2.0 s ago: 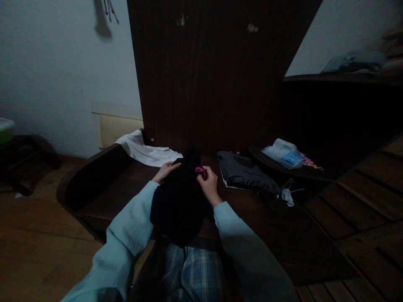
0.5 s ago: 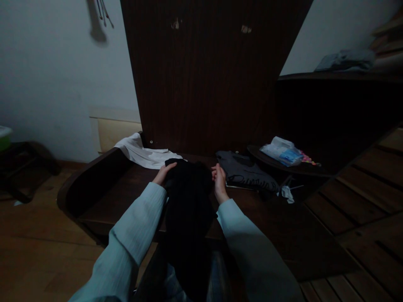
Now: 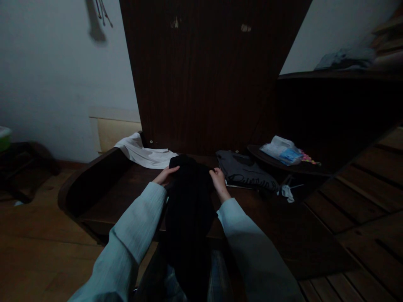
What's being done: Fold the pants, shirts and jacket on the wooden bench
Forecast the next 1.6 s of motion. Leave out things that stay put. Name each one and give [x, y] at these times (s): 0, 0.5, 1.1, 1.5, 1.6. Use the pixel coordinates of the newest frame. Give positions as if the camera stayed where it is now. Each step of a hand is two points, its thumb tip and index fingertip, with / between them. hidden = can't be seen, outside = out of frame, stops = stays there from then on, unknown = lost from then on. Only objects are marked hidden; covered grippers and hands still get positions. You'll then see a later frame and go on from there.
black shirt: [188, 213] [183, 210] [183, 219] stops
left hand: [180, 167]/[182, 165] [145, 155]/[156, 153] [172, 160]/[178, 165] unknown
right hand: [210, 172]/[211, 173] [230, 169]/[233, 167] [198, 180]/[199, 173] [200, 176]/[201, 177] [210, 168]/[210, 170]

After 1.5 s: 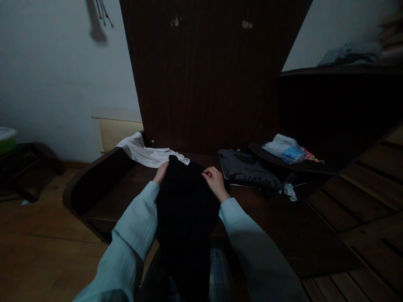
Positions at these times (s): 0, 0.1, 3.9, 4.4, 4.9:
right hand: [202, 174]/[203, 175] [212, 167]/[211, 169] [239, 185]/[242, 183] [255, 187]/[257, 190] [253, 209]/[251, 209]

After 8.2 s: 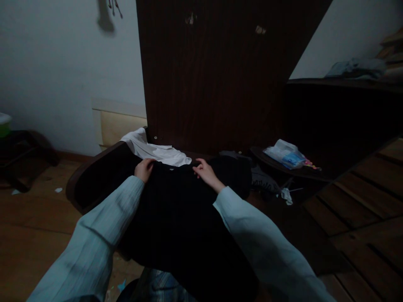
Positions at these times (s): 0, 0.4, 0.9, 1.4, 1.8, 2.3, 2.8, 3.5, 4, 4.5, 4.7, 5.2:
black shirt: [183, 223] [179, 224] [181, 221] [178, 223] [175, 219] [174, 218] [177, 219] [186, 223] [187, 223] [202, 210] [200, 217] [194, 215]
left hand: [152, 165]/[156, 162] [150, 165]/[152, 162] [165, 170]/[165, 164] [168, 175]/[169, 173] [138, 167]/[134, 168] [137, 171]/[136, 170] [132, 157]/[129, 157] [137, 169]/[134, 170] [136, 165]/[136, 167] [146, 161]/[142, 162] [147, 170]/[144, 169] [148, 161]/[145, 162]
right hand: [196, 165]/[196, 159] [196, 170]/[197, 167] [188, 172]/[192, 161] [188, 175]/[193, 170] [190, 175]/[194, 170] [196, 175]/[196, 171] [184, 194]/[183, 183] [228, 166]/[235, 163] [247, 166]/[251, 169] [283, 153]/[281, 152] [271, 161]/[270, 160] [183, 172]/[185, 176]

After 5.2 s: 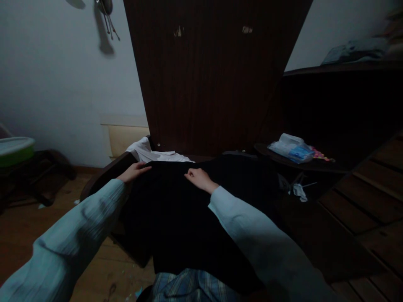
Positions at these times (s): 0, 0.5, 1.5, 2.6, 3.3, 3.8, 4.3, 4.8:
left hand: [152, 168]/[149, 169] [144, 180]/[140, 177] [166, 175]/[166, 173] [168, 182]/[166, 176] [163, 174]/[160, 175] [157, 171]/[159, 175] [157, 171]/[156, 174] [160, 175]/[159, 175]
right hand: [186, 176]/[189, 179] [184, 185]/[185, 189] [185, 184]/[185, 187] [182, 185]/[182, 186] [181, 196]/[174, 185] [180, 195]/[174, 190] [186, 183]/[188, 189] [180, 187]/[183, 187]

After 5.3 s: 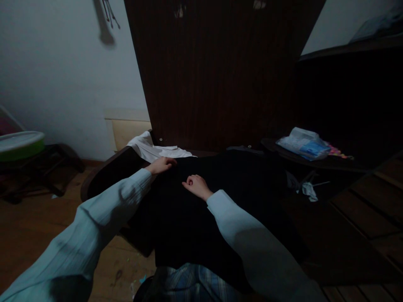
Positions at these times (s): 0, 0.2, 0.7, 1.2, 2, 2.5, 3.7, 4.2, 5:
left hand: [172, 167]/[176, 167] [185, 171]/[180, 173] [176, 160]/[166, 163] [164, 168]/[164, 168] [161, 170]/[155, 173] [160, 174]/[153, 176] [159, 171]/[153, 173] [158, 171]/[156, 173] [155, 168]/[151, 174]
right hand: [182, 184]/[188, 188] [181, 186]/[183, 183] [182, 188]/[178, 185] [185, 185]/[181, 186] [184, 180]/[185, 173] [184, 180]/[184, 180] [192, 176]/[187, 176] [192, 176]/[189, 178] [193, 171]/[193, 180]

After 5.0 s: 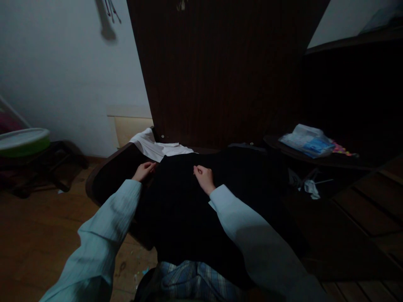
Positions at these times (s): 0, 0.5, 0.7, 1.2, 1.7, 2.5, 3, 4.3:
black shirt: [205, 211] [204, 212] [204, 213] [203, 212] [204, 213] [204, 217] [206, 215] [215, 210]
left hand: [158, 164]/[154, 170] [158, 165]/[155, 170] [158, 165]/[155, 169] [158, 164]/[155, 170] [157, 164]/[154, 170] [161, 170]/[157, 168] [161, 169]/[157, 168] [177, 184]/[179, 173]
right hand: [194, 167]/[195, 176] [191, 170]/[192, 179] [191, 170]/[193, 180] [191, 170]/[192, 179] [190, 170]/[192, 179] [170, 212]/[170, 200] [171, 207]/[176, 205] [277, 173]/[288, 165]

